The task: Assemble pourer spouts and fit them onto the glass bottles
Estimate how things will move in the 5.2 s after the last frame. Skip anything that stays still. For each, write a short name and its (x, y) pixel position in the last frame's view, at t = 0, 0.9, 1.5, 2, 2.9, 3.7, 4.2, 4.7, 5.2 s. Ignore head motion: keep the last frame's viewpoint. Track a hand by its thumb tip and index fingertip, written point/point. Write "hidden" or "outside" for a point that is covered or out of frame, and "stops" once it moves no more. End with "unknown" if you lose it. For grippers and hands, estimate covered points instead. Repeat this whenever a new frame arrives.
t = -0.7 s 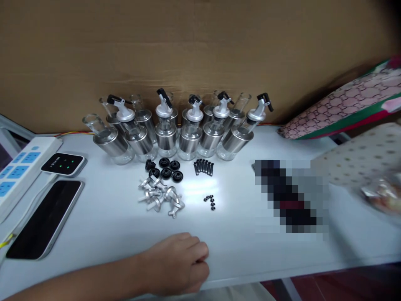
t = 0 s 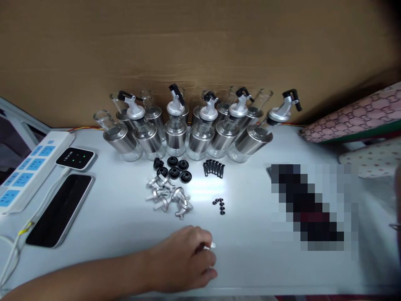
silver pourer spout with black stopper: (210, 246) (196, 194) (193, 200) (200, 198) (202, 211) (191, 196) (189, 193) (191, 193) (194, 197)
black plastic spout lever: (206, 168) (206, 168) (206, 168) (206, 168) (206, 168) (206, 168) (206, 168) (210, 179) (209, 178)
left hand: (214, 270)/(208, 263) (195, 202)/(198, 197) (193, 216)/(195, 205) (193, 222)/(203, 209) (197, 224)/(202, 214) (188, 205)/(191, 195) (186, 202)/(188, 193) (185, 200)/(190, 196) (188, 205)/(193, 197)

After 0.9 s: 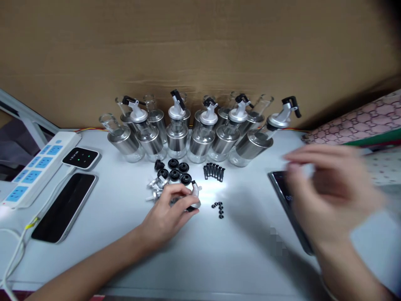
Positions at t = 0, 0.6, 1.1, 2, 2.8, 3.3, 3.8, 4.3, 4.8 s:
silver pourer spout with black stopper: (195, 196) (192, 203) (199, 201) (200, 214) (190, 198) (189, 195) (191, 196) (193, 200) (198, 209)
black plastic spout lever: (206, 171) (206, 171) (206, 171) (206, 171) (206, 171) (206, 171) (211, 182) (209, 181) (206, 182)
left hand: (194, 205)/(197, 200) (191, 218)/(194, 207) (191, 224)/(202, 212) (195, 227)/(201, 217) (186, 207)/(190, 198) (185, 205)/(188, 196) (184, 203)/(190, 199) (187, 208)/(192, 200) (190, 216)/(197, 207)
right hand: (305, 171)/(291, 168) (202, 198)/(199, 198) (206, 197)/(203, 199) (204, 201)/(203, 207) (208, 192)/(205, 183) (207, 193)/(206, 181) (218, 187)/(218, 189) (219, 186)/(219, 191) (217, 191)/(212, 189)

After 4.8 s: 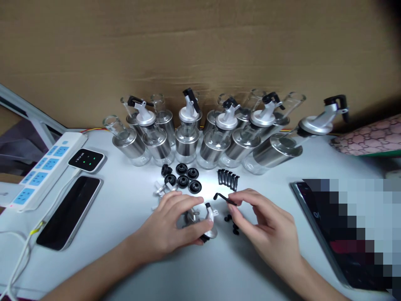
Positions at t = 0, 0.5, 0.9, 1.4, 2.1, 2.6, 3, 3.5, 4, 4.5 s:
silver pourer spout with black stopper: (210, 224) (211, 226) (209, 224) (208, 224) (204, 226) (203, 220) (201, 219) (201, 218) (200, 221) (200, 216)
black plastic spout lever: (222, 197) (218, 202) (215, 203) (212, 206) (209, 205) (205, 202) (203, 200) stops
left hand: (200, 231)/(210, 222) (200, 230)/(211, 223) (197, 228)/(208, 220) (200, 236)/(205, 224) (199, 240)/(201, 222) (196, 236)/(200, 219) (194, 231)/(199, 217) (194, 236)/(199, 218) (198, 236)/(211, 217) (195, 228)/(200, 214)
right hand: (233, 205)/(228, 204) (231, 211)/(219, 205) (227, 215)/(218, 209) (224, 221)/(214, 216) (218, 222)/(208, 214) (220, 233)/(210, 214) (219, 239)/(209, 211) (220, 244)/(207, 208) (216, 255)/(211, 211) (217, 247)/(213, 203)

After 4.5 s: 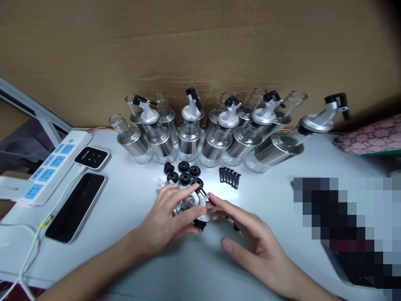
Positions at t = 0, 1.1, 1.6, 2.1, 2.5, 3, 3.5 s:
silver pourer spout with black stopper: (202, 211) (241, 228) (260, 230) (263, 229) (238, 196) (247, 191) (242, 194)
black plastic spout lever: (203, 192) (252, 206) (279, 215) (278, 231) (248, 186) hidden hidden
glass bottle with steel sleeve: (134, 142) (134, 142) (134, 145) (134, 182) (207, 277) (201, 251) (204, 263)
left hand: (196, 223)/(202, 209) (161, 184)/(151, 165) (142, 153)/(122, 140) (138, 187)/(138, 165) (194, 270)/(223, 243) (192, 237)/(217, 238) (195, 258)/(222, 236)
right hand: (218, 240)/(214, 198) (240, 209)/(223, 218) (263, 200)/(250, 226) (251, 197)/(263, 228) (246, 193)/(235, 174) (249, 192)/(240, 180) (250, 211)/(237, 178)

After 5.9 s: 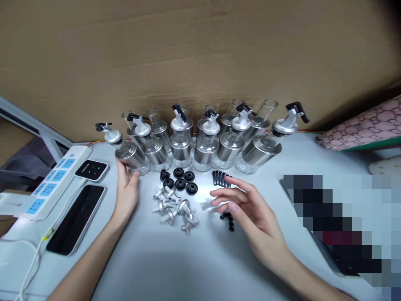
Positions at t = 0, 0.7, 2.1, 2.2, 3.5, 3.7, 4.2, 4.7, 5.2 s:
silver pourer spout body: (184, 208) (184, 208) (192, 210) (190, 208) (200, 211) (203, 214) (192, 215) (185, 214) (181, 213)
silver pourer spout body: (189, 225) (189, 225) (193, 226) (194, 227) (199, 220) (203, 223) (214, 235) (207, 243) (204, 232)
left hand: (145, 169)/(125, 147) (148, 178)/(122, 154) (181, 212)/(191, 211) (181, 212)/(190, 212) (191, 230)/(203, 220) (195, 235)/(202, 216) (192, 237)/(192, 215) (186, 235)/(185, 210) (182, 231)/(181, 208)
right hand: (229, 201)/(224, 181) (208, 222)/(205, 223) (204, 226)/(201, 225) (203, 228)/(206, 235) (211, 213)/(208, 210) (214, 211)/(210, 209) (206, 242)/(204, 218) (210, 241)/(215, 251) (205, 244)/(214, 252)

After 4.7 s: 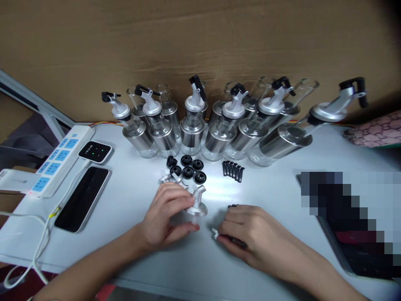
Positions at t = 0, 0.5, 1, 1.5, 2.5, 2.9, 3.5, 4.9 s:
silver pourer spout body: (197, 205) (193, 203) (198, 205) (206, 215) (214, 216) (217, 219) (217, 216) (226, 200)
silver pourer spout body: (216, 234) (216, 224) (198, 221) (201, 197) stops
small black spout tip: hidden hidden hidden hidden hidden (231, 209) (232, 209) (241, 194)
left hand: (198, 226)/(198, 201) (193, 223)/(195, 198) (197, 230)/(199, 202) (200, 237)/(208, 209) (205, 231)/(214, 214) (208, 233)/(217, 215) (207, 229)/(218, 211) (191, 203)/(199, 190)
right hand: (218, 232)/(223, 241) (215, 235)/(223, 243) (212, 250)/(205, 247) (206, 264)/(186, 237) (230, 206)/(228, 209) (233, 206)/(223, 205) (229, 212)/(233, 205) (242, 192)/(229, 179)

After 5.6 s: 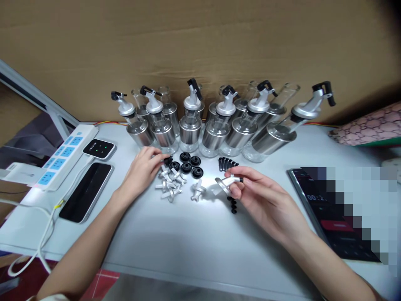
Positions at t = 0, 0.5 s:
small black spout tip: (241, 180) (237, 191)
black ribbed stopper: (168, 160) (191, 183)
left hand: (162, 161)/(169, 156) (191, 183)/(180, 181)
right hand: (241, 177)/(232, 172) (240, 189)/(231, 183)

